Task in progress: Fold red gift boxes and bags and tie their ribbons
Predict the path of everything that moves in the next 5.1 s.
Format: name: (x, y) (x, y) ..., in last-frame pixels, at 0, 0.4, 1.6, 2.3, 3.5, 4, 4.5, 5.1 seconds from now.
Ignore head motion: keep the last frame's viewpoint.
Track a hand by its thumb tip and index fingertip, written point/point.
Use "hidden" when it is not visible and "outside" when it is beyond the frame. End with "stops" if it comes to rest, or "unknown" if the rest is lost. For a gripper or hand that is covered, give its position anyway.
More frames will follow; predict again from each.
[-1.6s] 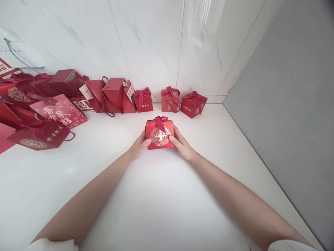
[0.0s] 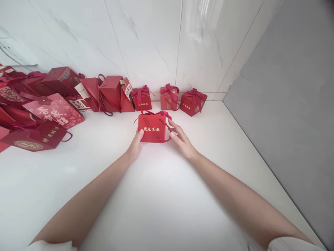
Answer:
red gift box with ribbon bow and cord handles: (153, 127) (158, 131) (156, 123) (156, 124) (154, 126) (157, 128) (162, 130) (161, 128)
left hand: (142, 128)/(150, 121) (148, 136)/(151, 122) (141, 126)/(150, 128) (144, 129)/(151, 132) (140, 127)/(147, 120) (146, 134)/(151, 124) (157, 146)/(148, 122) (158, 147)/(144, 119)
right hand: (171, 134)/(167, 121) (165, 143)/(165, 119) (163, 141)/(168, 122) (163, 141)/(168, 122) (168, 136)/(167, 122) (171, 134)/(168, 121) (168, 136)/(166, 123) (165, 140)/(166, 125)

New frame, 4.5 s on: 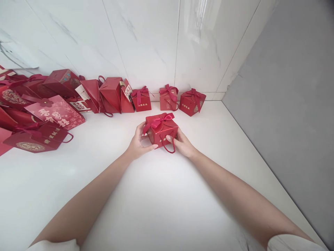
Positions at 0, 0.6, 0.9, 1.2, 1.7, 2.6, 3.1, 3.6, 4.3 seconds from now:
red gift box with ribbon bow and cord handles: (161, 130) (160, 128) (160, 128) (161, 128) (162, 128) (158, 126) (158, 127) (158, 126) (155, 126)
left hand: (156, 146)/(148, 122) (158, 146)/(144, 119) (158, 144)/(141, 120) (157, 142)/(148, 127) (158, 143)/(152, 129) (154, 144)/(141, 119) (156, 145)/(141, 118) (156, 143)/(141, 118) (151, 140)/(138, 118)
right hand: (167, 136)/(165, 123) (165, 140)/(165, 125) (165, 143)/(166, 124) (162, 146)/(164, 127) (164, 144)/(163, 130) (163, 141)/(163, 129) stops

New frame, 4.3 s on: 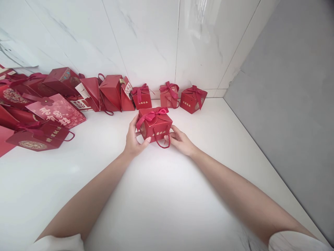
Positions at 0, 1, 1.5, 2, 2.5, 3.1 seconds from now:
red gift box with ribbon bow and cord handles: (155, 124) (154, 130) (151, 138) (150, 140) (159, 134) (160, 142)
left hand: (152, 138)/(138, 115) (141, 123)/(145, 125) (139, 128)/(142, 132) (140, 127)/(144, 133) (152, 143)/(153, 125) (158, 160)/(162, 127)
right hand: (165, 136)/(163, 126) (163, 139)/(161, 126) (161, 150)/(160, 125) (160, 151)/(158, 128) (171, 130)/(173, 120) (174, 130)/(168, 131)

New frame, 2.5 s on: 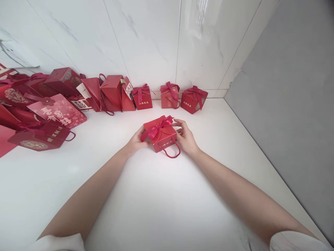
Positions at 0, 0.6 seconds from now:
red gift box with ribbon bow and cord handles: (160, 134) (161, 142)
left hand: (153, 144)/(153, 125) (159, 160)/(162, 127)
right hand: (172, 130)/(173, 120) (174, 130)/(169, 131)

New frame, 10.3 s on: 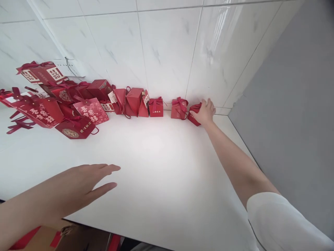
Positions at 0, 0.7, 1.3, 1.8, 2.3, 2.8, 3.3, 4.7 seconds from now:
red gift box with ribbon bow and gold lettering: (196, 114) (188, 139) (180, 142) (170, 145) stops
left hand: (113, 183)/(120, 170) (178, 132)/(174, 128) (177, 135)/(175, 126) (167, 138)/(160, 136) (164, 136)/(158, 137) (159, 142)/(151, 144) (165, 156)/(155, 156) (169, 137)/(162, 140)
right hand: (191, 111)/(202, 101) (210, 107)/(207, 100) (187, 133)/(185, 125) (180, 135)/(171, 138) (176, 139)/(172, 146) (177, 140)/(174, 144) (176, 144)/(174, 145) (177, 140)/(180, 144)

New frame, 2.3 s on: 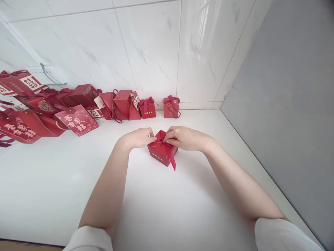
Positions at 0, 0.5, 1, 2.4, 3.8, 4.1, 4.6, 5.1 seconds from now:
left hand: (157, 138)/(152, 140) (153, 146)/(144, 148) (160, 160)/(149, 162) (162, 139)/(155, 143) (164, 147)/(164, 149) (163, 148)/(164, 149) (167, 142)/(165, 144) (168, 144)/(163, 146)
right hand: (169, 140)/(167, 148) (171, 141)/(168, 146) (170, 145)/(168, 147) (170, 141)/(174, 145) (164, 141)/(165, 137) (164, 139)/(163, 133) (167, 137)/(166, 137) (168, 141)/(166, 139)

